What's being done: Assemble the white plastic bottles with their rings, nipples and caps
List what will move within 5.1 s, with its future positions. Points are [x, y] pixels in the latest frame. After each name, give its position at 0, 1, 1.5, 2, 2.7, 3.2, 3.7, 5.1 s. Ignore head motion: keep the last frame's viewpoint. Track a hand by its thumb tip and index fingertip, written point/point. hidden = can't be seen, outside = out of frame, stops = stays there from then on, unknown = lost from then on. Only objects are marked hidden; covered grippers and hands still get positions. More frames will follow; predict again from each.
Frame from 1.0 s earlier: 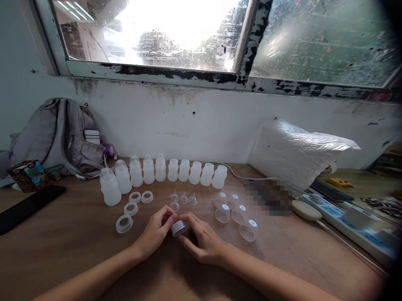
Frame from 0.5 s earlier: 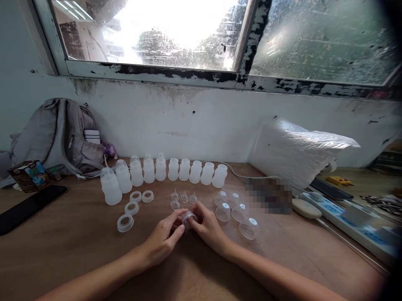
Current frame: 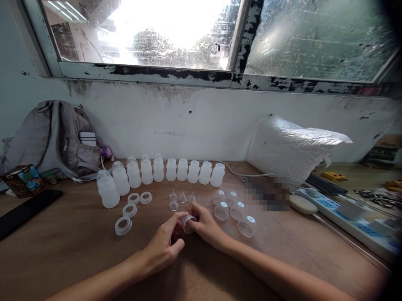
white plastic bottle: [171, 170] [171, 170] [171, 170] [176, 186] [187, 217] [184, 230] [179, 238] [178, 243]
white screw ring: [188, 223] [172, 221] [177, 214] [177, 219] [194, 204] [195, 211] [195, 216] [192, 217]
clear silicone nipple: [190, 222] [179, 221] [182, 215] [184, 221] [200, 204] [198, 207] [200, 211] [197, 209]
left hand: [180, 241]/[191, 218] [173, 214]/[180, 214] [180, 202]/[181, 215] unknown
right hand: [191, 222]/[193, 219] [184, 222]/[184, 228] [186, 218]/[193, 231] [187, 221]/[196, 233] [204, 202]/[208, 214] [199, 201]/[214, 209] [203, 208]/[214, 213] [202, 219]/[191, 203]

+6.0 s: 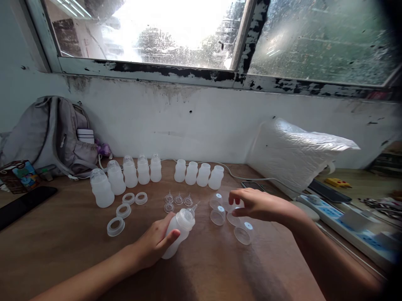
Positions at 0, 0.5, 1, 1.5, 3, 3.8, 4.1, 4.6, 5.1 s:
white plastic bottle: [175, 237] [174, 238] [174, 234] [177, 234] [173, 247] [178, 242] [180, 233] [177, 230] [177, 229]
white screw ring: [185, 219] [184, 220] [183, 214] [187, 216] [195, 248] [196, 241] [197, 228] [179, 216] [180, 210]
clear silicone nipple: [192, 212] [191, 213] [189, 205] [193, 208] [203, 248] [206, 240] [206, 224] [180, 208] [181, 203]
clear plastic cap: [244, 233] [240, 236] [209, 189] [192, 207] [203, 247] [206, 240] [206, 224] [180, 209] [182, 204]
left hand: [179, 229]/[180, 231] [179, 230]/[180, 231] [177, 222]/[180, 226] [183, 230]/[182, 226] [163, 216]/[165, 233] [180, 244]/[183, 223] [179, 242]/[182, 216] [185, 257]/[177, 217] [184, 208]/[182, 197]
right hand: [232, 212]/[232, 208] [241, 234]/[241, 225] [217, 185]/[210, 187] [199, 198]/[191, 199] [195, 221]/[191, 235] [204, 209]/[200, 222] [201, 211]/[195, 218] [194, 215]/[189, 218] [194, 217]/[190, 218]

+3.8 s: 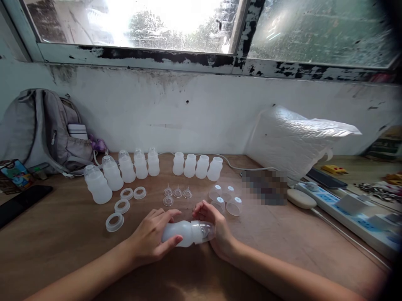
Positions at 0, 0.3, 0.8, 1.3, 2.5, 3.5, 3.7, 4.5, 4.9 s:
white plastic bottle: [178, 234] [180, 225] [177, 223] [177, 223] [165, 162] stops
white screw ring: [196, 232] [196, 219] [178, 209] [178, 203] [165, 154] stops
clear silicone nipple: [206, 232] [206, 216] [179, 201] [179, 196] [165, 149] stops
clear plastic cap: [205, 232] [205, 216] [179, 202] [179, 197] [165, 150] stops
white screw ring: [114, 222] [114, 222] [114, 222] [114, 222] [114, 222] [164, 226] [164, 225] [176, 212] [176, 214]
clear silicone nipple: [168, 201] [168, 201] [168, 201] [168, 201] [168, 201] [167, 202] [169, 207] [175, 211] [176, 214]
left hand: [179, 237]/[183, 216] [179, 234]/[181, 209] [185, 249]/[176, 210] [183, 202]/[180, 190] [156, 186]/[154, 184] [164, 236]/[167, 220] [164, 235]/[166, 216] [177, 219]/[178, 207] [180, 220]/[178, 209]
right hand: [203, 202]/[200, 214] [200, 203]/[194, 211] [193, 208]/[188, 211] [193, 209]/[189, 211] [189, 213]/[188, 212] [174, 218]/[166, 207] [177, 224]/[168, 211] [190, 212]/[184, 216] [190, 216]/[184, 216]

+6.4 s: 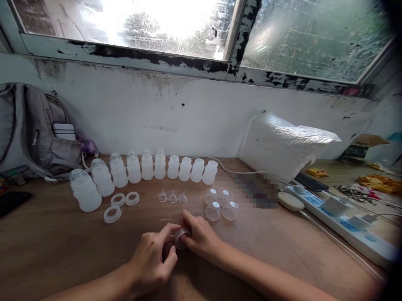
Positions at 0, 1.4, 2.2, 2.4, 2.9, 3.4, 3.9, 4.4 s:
white plastic bottle: [173, 167] [173, 167] [173, 167] [174, 167] [174, 183] [171, 209] [157, 214] [155, 223]
white screw ring: [182, 238] [171, 228] [180, 223] [182, 220] [188, 217] [190, 203] [186, 205] [177, 217]
clear silicone nipple: [183, 237] [175, 232] [187, 230] [189, 227] [194, 221] [195, 207] [192, 207] [185, 217]
left hand: [175, 249]/[186, 231] [173, 220]/[177, 225] [179, 168]/[175, 158] [178, 165]/[175, 161] [173, 171]/[172, 171] [171, 217]/[164, 192] [160, 223]/[160, 204] [153, 231]/[156, 214]
right hand: [186, 236]/[185, 230] [179, 241]/[180, 246] [190, 238]/[193, 245] [191, 236]/[195, 243] [198, 223]/[196, 232] [201, 209]/[194, 217] [196, 209]/[192, 215] [190, 216]/[188, 218]

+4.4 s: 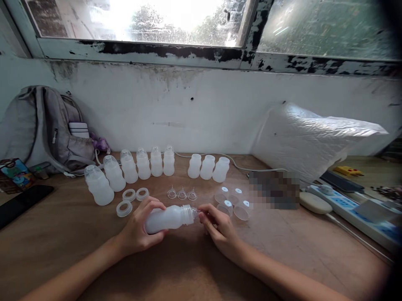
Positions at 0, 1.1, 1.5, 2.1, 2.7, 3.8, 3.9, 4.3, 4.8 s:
white plastic bottle: [165, 219] [169, 229] [171, 231] [187, 260] [190, 226] [175, 209] [170, 209] [170, 213] [172, 215]
white screw ring: [187, 215] [191, 226] [192, 220] [206, 226] [203, 211] [188, 207] [184, 208] [185, 211] [184, 216]
clear silicone nipple: [195, 215] [199, 225] [201, 218] [212, 217] [210, 200] [196, 203] [193, 206] [195, 209] [193, 212]
clear plastic cap: [225, 208] [225, 208] [225, 208] [225, 208] [225, 208] [225, 208] [225, 208] [225, 208] [205, 203]
left hand: [163, 228]/[165, 211] [164, 238]/[168, 223] [174, 234]/[177, 223] [189, 253]/[199, 256] [201, 252]/[200, 232] [175, 226]/[172, 207] [171, 224]/[167, 203] [170, 229]/[168, 209] [168, 231]/[170, 212]
right hand: [201, 214]/[198, 216] [202, 216]/[215, 231] [198, 225]/[193, 206] [200, 230]/[190, 218] [194, 209]/[191, 208] [209, 202]/[209, 191] [221, 193]/[221, 193] [222, 206]/[228, 204] [217, 196]/[216, 206]

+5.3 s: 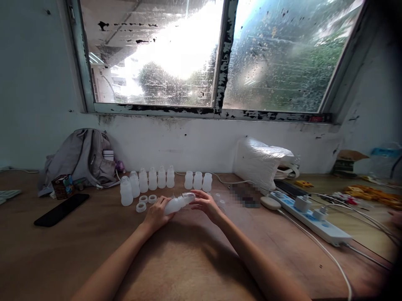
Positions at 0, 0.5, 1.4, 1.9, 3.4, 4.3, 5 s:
white plastic bottle: [173, 206] [175, 207] [180, 219] [180, 221] [183, 219] [185, 208] [178, 177]
white screw ring: [182, 201] [185, 203] [192, 219] [192, 221] [194, 218] [195, 205] [180, 169]
clear silicone nipple: [187, 199] [190, 201] [198, 219] [198, 222] [200, 218] [199, 203] [182, 165]
clear plastic cap: [189, 198] [190, 201] [198, 219] [198, 222] [201, 218] [200, 204] [182, 165]
left hand: [174, 212]/[173, 200] [175, 213]/[175, 201] [183, 230]/[183, 212] [183, 232]/[184, 212] [186, 227]/[185, 210] [185, 216]/[184, 201] [162, 206]/[161, 194]
right hand: [196, 198]/[192, 192] [195, 201]/[195, 199] [197, 194]/[188, 210] [196, 195]/[190, 213] [197, 194]/[191, 206] [194, 190]/[190, 191] [181, 169]/[178, 164]

